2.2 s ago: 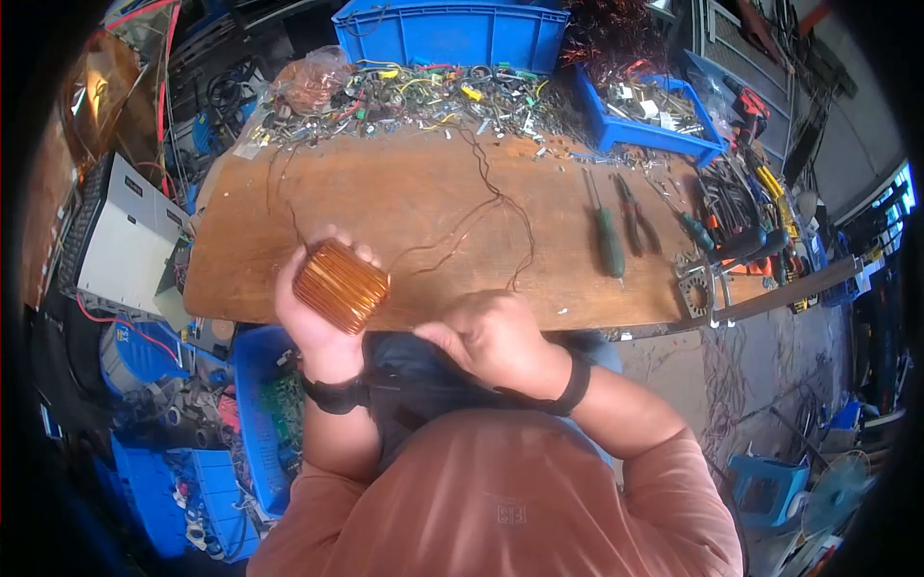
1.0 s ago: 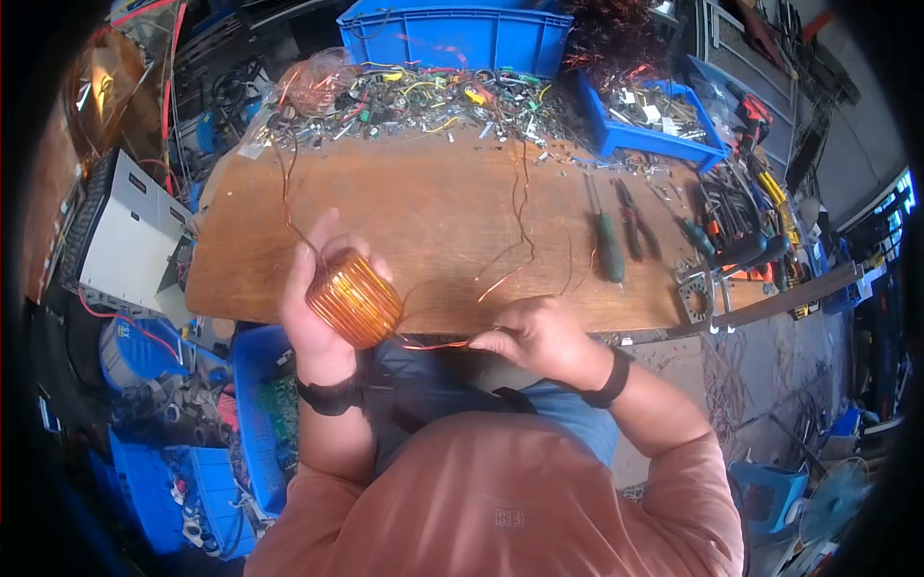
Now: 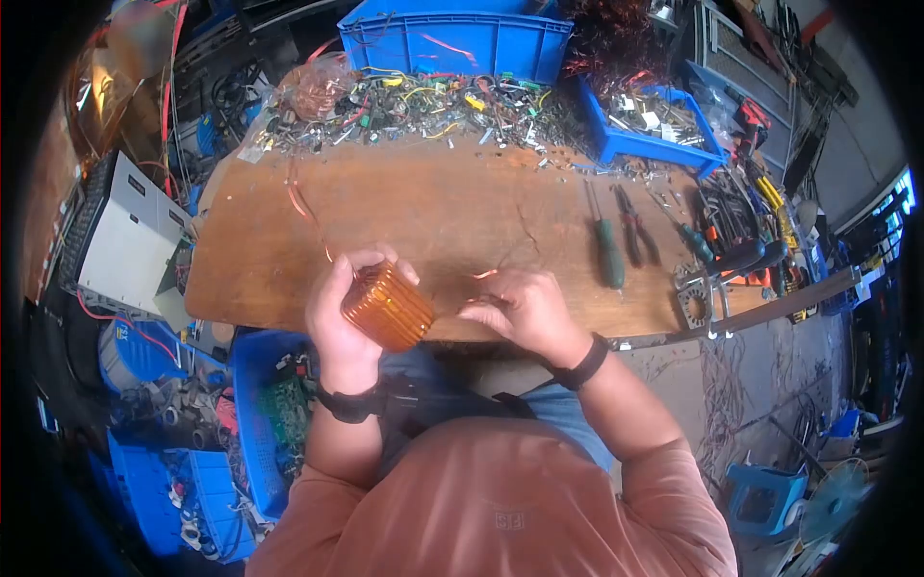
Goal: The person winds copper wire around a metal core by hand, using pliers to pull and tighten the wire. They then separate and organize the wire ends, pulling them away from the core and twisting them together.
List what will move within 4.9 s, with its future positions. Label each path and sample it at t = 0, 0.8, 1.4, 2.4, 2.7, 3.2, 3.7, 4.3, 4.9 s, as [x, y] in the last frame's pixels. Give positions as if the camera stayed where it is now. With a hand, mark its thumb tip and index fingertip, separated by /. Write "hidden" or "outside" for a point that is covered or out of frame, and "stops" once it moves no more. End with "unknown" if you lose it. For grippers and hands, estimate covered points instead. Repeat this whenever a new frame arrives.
copper-wound toroidal core: [387, 307] [426, 297] [447, 291] [453, 296] [443, 290] [426, 282] [376, 275] [341, 304] [346, 277]
loose copper wire strands: [523, 245] [447, 221] [537, 313] [533, 202] outside [245, 276] [220, 296] [411, 212] [452, 212]
left hand: [338, 264]/[379, 257] [457, 285]/[444, 268] [469, 298]/[455, 271] [474, 307]/[461, 269] [465, 301]/[454, 271] [449, 286]/[416, 247] [399, 275]/[375, 248] [297, 275]/[341, 252] [307, 244]/[344, 234]
right hand: [466, 313]/[484, 297] [451, 264]/[432, 303] [597, 177]/[601, 266] outside/[765, 9] outside/[274, 61] [244, 309]/[258, 314] [449, 317]/[439, 264] [380, 345]/[396, 300] [378, 310]/[403, 295]

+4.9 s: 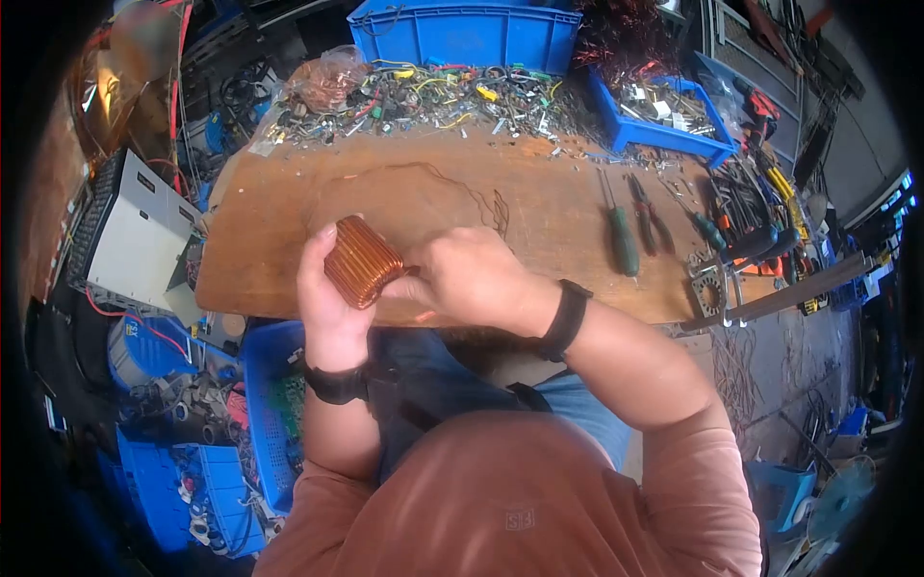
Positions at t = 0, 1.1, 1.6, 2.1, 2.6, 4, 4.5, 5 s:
copper-wound toroidal core: [362, 261] [346, 247] [383, 254] [360, 258] [375, 269] [400, 284] [321, 285] [314, 287]
loose copper wire strands: [469, 195] [520, 228] [516, 225] [511, 221] [531, 234] [531, 229] [416, 363] [403, 339]
left hand: [323, 228]/[360, 218] [299, 225]/[324, 214] [338, 232]/[369, 217] [305, 235]/[345, 216] [318, 240]/[354, 227] [346, 253]/[393, 237] [261, 252]/[330, 228] [257, 259]/[318, 234]
right hand: [396, 293]/[420, 279] [401, 272]/[429, 277] [421, 284]/[446, 293] [433, 310]/[446, 304] [449, 322]/[448, 309] [426, 315]/[452, 311] [436, 360]/[465, 337] [423, 358]/[438, 350]

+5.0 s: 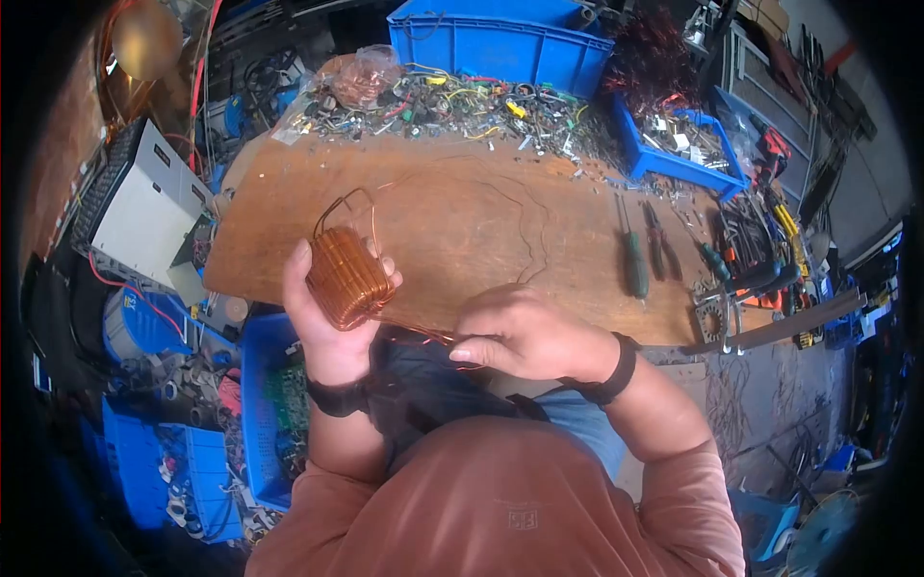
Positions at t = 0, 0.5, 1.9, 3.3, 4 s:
copper-wound toroidal core: [348, 278] [394, 286] [380, 280] [423, 280] [409, 284]
loose copper wire strands: [433, 338] [430, 200] [418, 211] [483, 218] [491, 227]
left hand: [293, 243]/[357, 226] [347, 261]/[385, 232] [334, 238]/[365, 225] [367, 243]/[407, 228] [361, 232]/[397, 231]
right hand: [454, 357]/[465, 351] [430, 333]/[446, 321] [474, 291]/[503, 302] [463, 307]/[482, 301] [523, 352]/[551, 339]

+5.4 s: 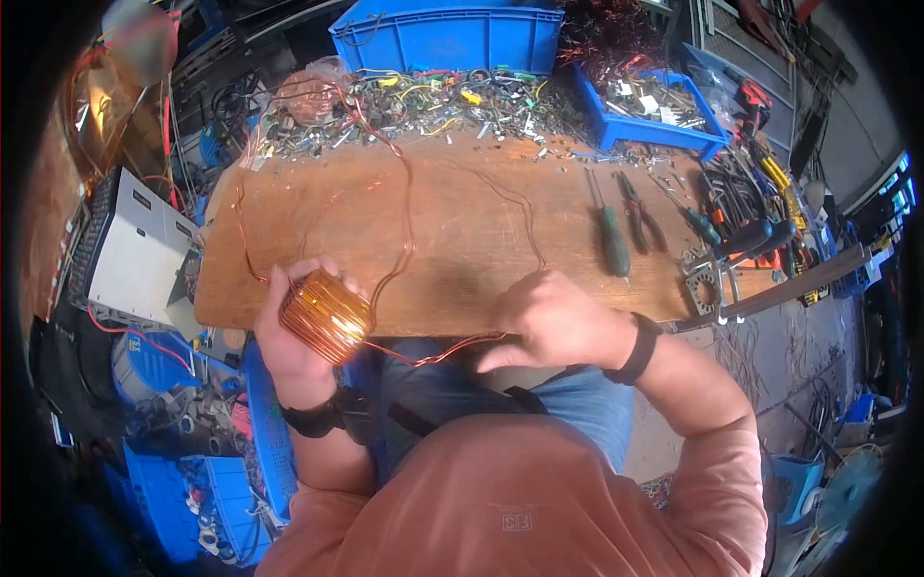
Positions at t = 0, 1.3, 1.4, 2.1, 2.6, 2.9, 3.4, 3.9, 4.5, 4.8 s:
copper-wound toroidal core: [326, 316] [332, 325] [338, 321] [335, 336] [311, 313] [350, 310] [332, 333] [300, 316] [334, 328] [277, 336]
loose copper wire strands: [407, 245] [462, 229] [474, 229] [480, 233] [418, 221] [483, 194] [495, 228] [402, 223] [510, 232] [417, 234]
left hand: [271, 269]/[311, 264] [274, 272]/[318, 268] [280, 271]/[326, 265] [281, 279]/[321, 283] [260, 272]/[297, 261] [292, 272]/[332, 256] [269, 282]/[312, 280] [249, 277]/[286, 259] [266, 280]/[312, 276] [215, 285]/[249, 286]
right hand: [488, 357]/[517, 333] [488, 350]/[526, 330] [480, 354]/[517, 336] [475, 341]/[488, 315] [465, 348]/[491, 335] [411, 336]/[438, 334] [443, 354]/[458, 337] [434, 359]/[470, 345] [424, 362]/[440, 332] [473, 342]/[500, 329]

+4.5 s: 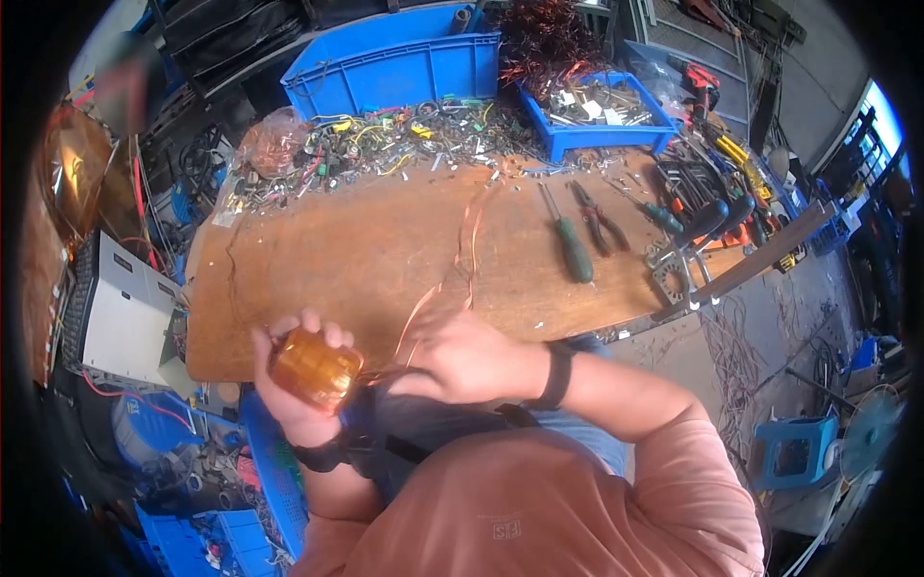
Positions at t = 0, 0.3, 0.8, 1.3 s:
copper-wound toroidal core: [315, 369] [266, 382] [333, 349] [402, 324]
loose copper wire strands: [462, 260] [379, 274] [411, 269] [478, 256]
left hand: [249, 332]/[288, 325] [205, 342]/[234, 340] [262, 331]/[303, 302] [380, 310]/[404, 293]
right hand: [400, 390]/[412, 362] [444, 366]/[470, 351] [387, 353]/[408, 360] [433, 355]/[434, 332]

